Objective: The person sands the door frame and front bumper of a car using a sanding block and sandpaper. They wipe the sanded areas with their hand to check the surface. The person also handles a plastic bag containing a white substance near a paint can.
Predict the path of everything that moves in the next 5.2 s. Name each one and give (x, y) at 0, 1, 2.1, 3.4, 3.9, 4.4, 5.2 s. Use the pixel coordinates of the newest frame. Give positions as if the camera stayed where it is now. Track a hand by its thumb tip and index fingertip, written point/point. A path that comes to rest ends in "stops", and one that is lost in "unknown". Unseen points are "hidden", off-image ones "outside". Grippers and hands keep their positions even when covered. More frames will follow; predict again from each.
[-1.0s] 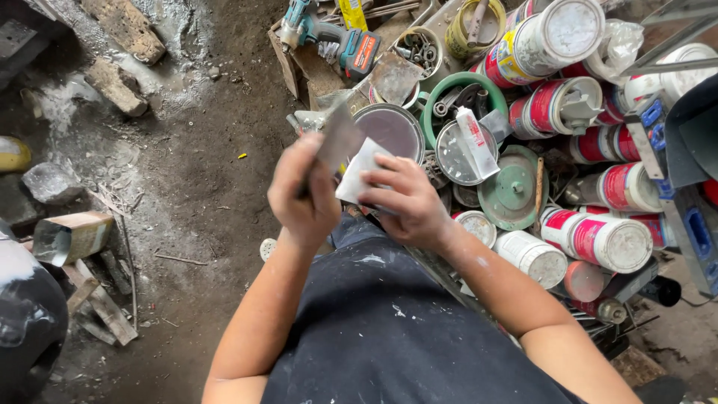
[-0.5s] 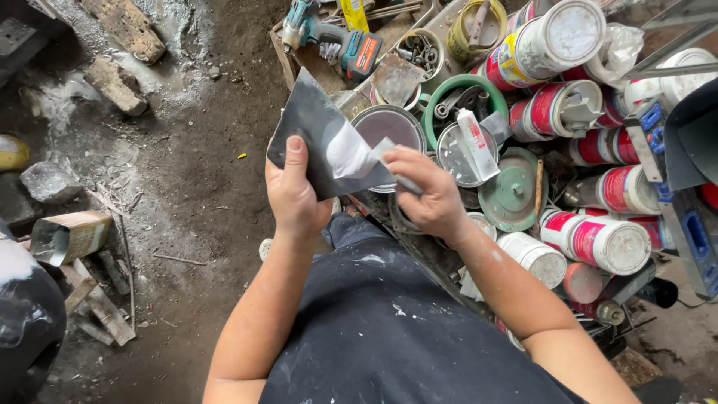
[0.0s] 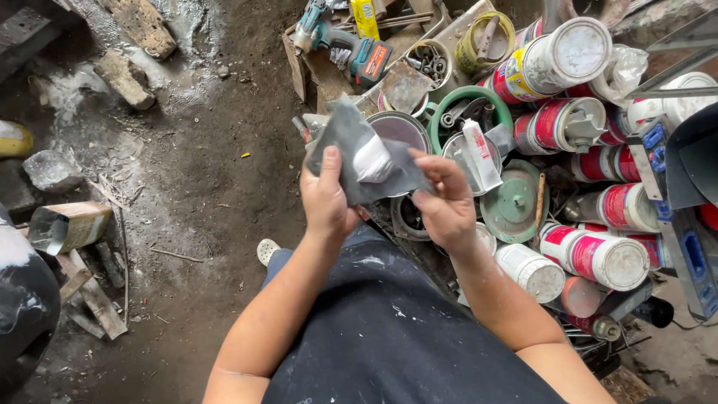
dark metal putty plate: (365, 157) (327, 182) (321, 161) (356, 206) (356, 209) (354, 210) (358, 242)
light gray putty scraper: (337, 117) (325, 128) (313, 115) (348, 154) (350, 157) (349, 157) (346, 185)
white and red hardener tube: (480, 154) (460, 115) (445, 122) (399, 194) (396, 200) (392, 201) (422, 268)
round metal can lid: (468, 164) (435, 135) (400, 143) (421, 166) stops
left hand: (332, 148)/(339, 136) (307, 170)/(314, 161) (298, 150)/(309, 142) (343, 190)/(355, 184) (345, 192)/(356, 188) (348, 198)/(355, 191) (347, 239)/(355, 209)
right hand: (420, 195)/(425, 160) (461, 136)/(474, 113) (431, 143)/(455, 123) (404, 197)/(399, 183) (403, 204)/(400, 191) (403, 203)/(399, 193) (407, 211)/(401, 194)

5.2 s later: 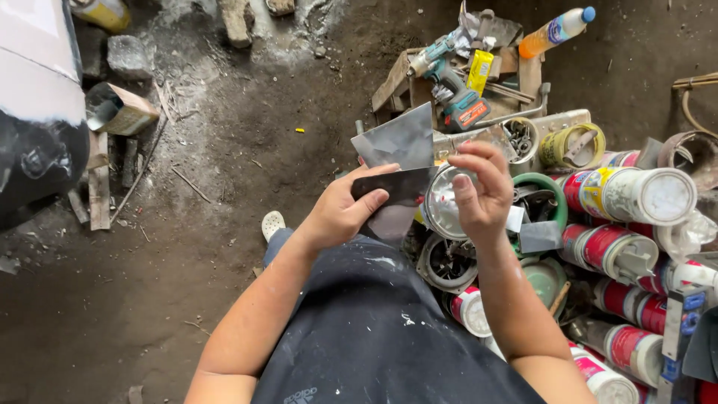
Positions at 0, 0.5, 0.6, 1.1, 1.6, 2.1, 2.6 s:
dark metal putty plate: (393, 200) (369, 212) (348, 219) (333, 232) (268, 200) (222, 209) (255, 208)
light gray putty scraper: (397, 139) (369, 158) (344, 157) (352, 146) (297, 208) (306, 196) (240, 226)
left hand: (385, 193)/(395, 168) (361, 213)/(371, 186) (340, 214)/(350, 187) (310, 218)/(332, 193) (263, 218)/(257, 195) (192, 209)/(212, 190) (219, 205)/(230, 192)
right hand: (447, 180)/(447, 161) (417, 163)/(421, 161) (459, 122)/(459, 135) (379, 157)/(360, 136) (304, 253)/(282, 236) (321, 238)/(302, 217) (269, 271)/(241, 241)

